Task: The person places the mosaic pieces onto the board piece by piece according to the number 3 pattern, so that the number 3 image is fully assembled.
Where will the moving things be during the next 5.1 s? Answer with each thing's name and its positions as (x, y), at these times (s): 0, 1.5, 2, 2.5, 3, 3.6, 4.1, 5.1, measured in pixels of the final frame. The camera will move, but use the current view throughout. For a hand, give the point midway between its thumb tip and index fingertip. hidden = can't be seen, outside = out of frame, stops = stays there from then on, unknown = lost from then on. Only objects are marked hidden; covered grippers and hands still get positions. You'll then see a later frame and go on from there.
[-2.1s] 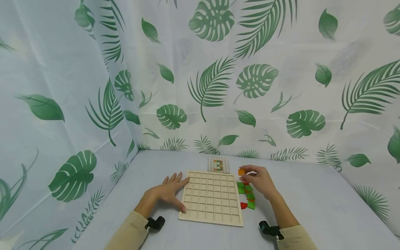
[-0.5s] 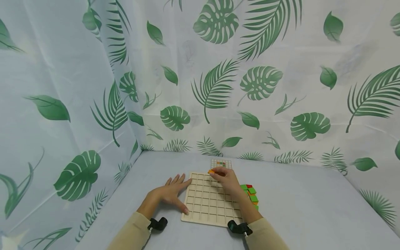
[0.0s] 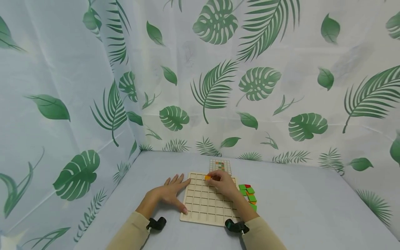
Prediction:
right hand: (214, 178) (211, 181) (211, 181) (211, 181) (212, 180) (221, 173) (233, 169) (249, 173)

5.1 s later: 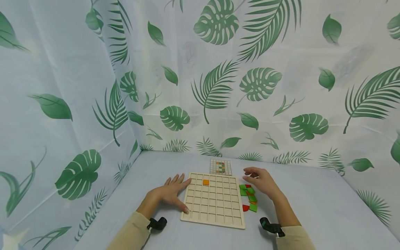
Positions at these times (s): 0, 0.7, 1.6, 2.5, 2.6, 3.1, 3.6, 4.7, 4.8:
green square tile: (251, 191) (251, 191) (251, 191) (251, 190) (251, 190) (252, 190) (252, 182) (246, 173) (244, 172)
right hand: (249, 173) (253, 180) (254, 188) (255, 190) (255, 191) (256, 190) (256, 181) (249, 173) (248, 173)

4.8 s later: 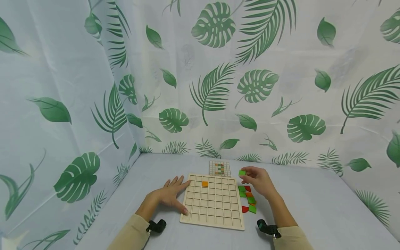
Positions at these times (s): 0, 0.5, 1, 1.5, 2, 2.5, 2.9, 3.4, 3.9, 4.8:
green square tile: (242, 173) (234, 173) (225, 171) (216, 170) (214, 174) (213, 179) (212, 181) (212, 183) stops
right hand: (246, 174) (238, 173) (231, 172) (222, 170) (221, 174) (219, 179) (219, 181) (218, 182) stops

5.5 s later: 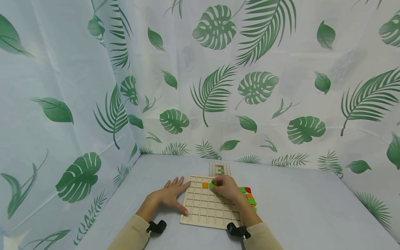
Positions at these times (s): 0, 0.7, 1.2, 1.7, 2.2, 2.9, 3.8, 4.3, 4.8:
right hand: (217, 185) (222, 177) (231, 174) (240, 174) (245, 176) (248, 179) (251, 186) (252, 188) (253, 189)

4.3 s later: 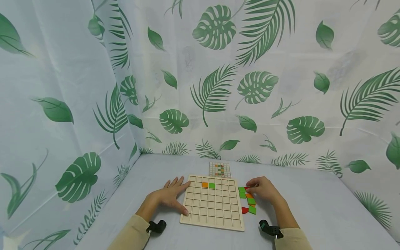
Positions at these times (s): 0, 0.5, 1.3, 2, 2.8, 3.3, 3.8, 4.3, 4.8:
red quarter-circle tile: (247, 188) (247, 187) (248, 181) (246, 179) (241, 171) (234, 169) (223, 167) (218, 173) (220, 178)
right hand: (252, 188) (253, 188) (254, 182) (251, 173) (245, 169) (240, 166) (230, 165) (225, 170) (226, 176)

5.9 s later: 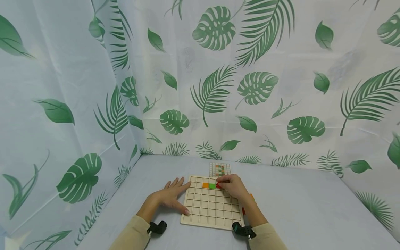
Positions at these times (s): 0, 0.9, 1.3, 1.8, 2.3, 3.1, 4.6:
right hand: (224, 182) (224, 183) (223, 184) (223, 186) (223, 187) (225, 181) (244, 181)

